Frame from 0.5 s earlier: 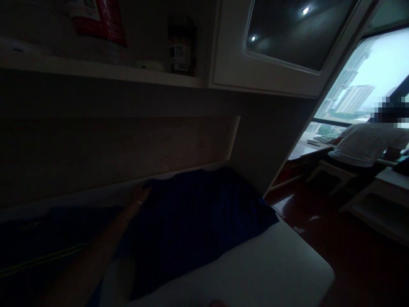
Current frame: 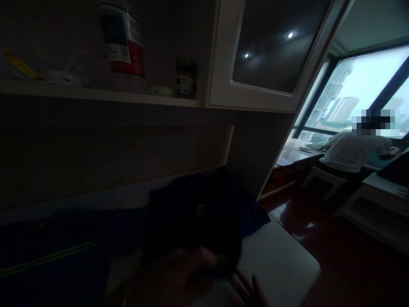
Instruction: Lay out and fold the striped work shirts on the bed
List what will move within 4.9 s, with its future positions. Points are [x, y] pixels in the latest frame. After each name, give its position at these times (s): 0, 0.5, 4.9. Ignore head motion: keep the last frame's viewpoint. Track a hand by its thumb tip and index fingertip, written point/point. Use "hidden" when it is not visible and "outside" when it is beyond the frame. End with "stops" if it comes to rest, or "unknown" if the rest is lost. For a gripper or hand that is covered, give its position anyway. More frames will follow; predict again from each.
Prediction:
navy work shirt with wide reflective stripe: [195, 223] [217, 264] [201, 296]
left hand: [199, 245]/[206, 234] outside unknown

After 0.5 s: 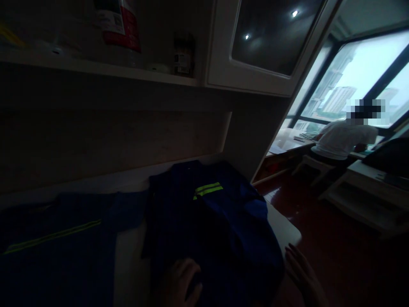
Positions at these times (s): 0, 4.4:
navy work shirt with wide reflective stripe: [214, 235] [200, 260]
right hand: [286, 257]/[285, 242] [260, 225]/[255, 211]

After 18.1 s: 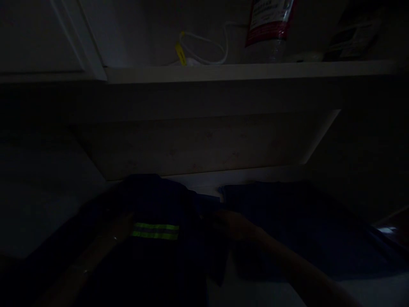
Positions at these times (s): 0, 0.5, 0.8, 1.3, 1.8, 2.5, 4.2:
navy work shirt with wide reflective stripe: [147, 247] [154, 243] stops
navy work shirt with narrow reflective stripe and chest logos: [297, 230] [297, 230] [297, 230] [332, 234] [318, 236] outside outside
left hand: [135, 220]/[136, 213] [208, 260]/[204, 237] [219, 271]/[210, 241] [248, 258]/[239, 247] unknown
right hand: [214, 232]/[209, 220] [233, 200]/[230, 204] [236, 198]/[234, 200] [266, 191]/[262, 180] [267, 189]/[261, 186] outside outside

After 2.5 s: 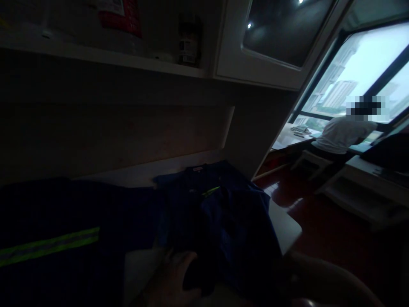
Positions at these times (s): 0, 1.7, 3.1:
navy work shirt with narrow reflective stripe and chest logos: [220, 230] [226, 242] [211, 292]
left hand: [195, 297]/[198, 264] outside [144, 259]/[136, 243]
right hand: [276, 279]/[276, 283] [257, 219]/[256, 211] [245, 218]/[244, 212]

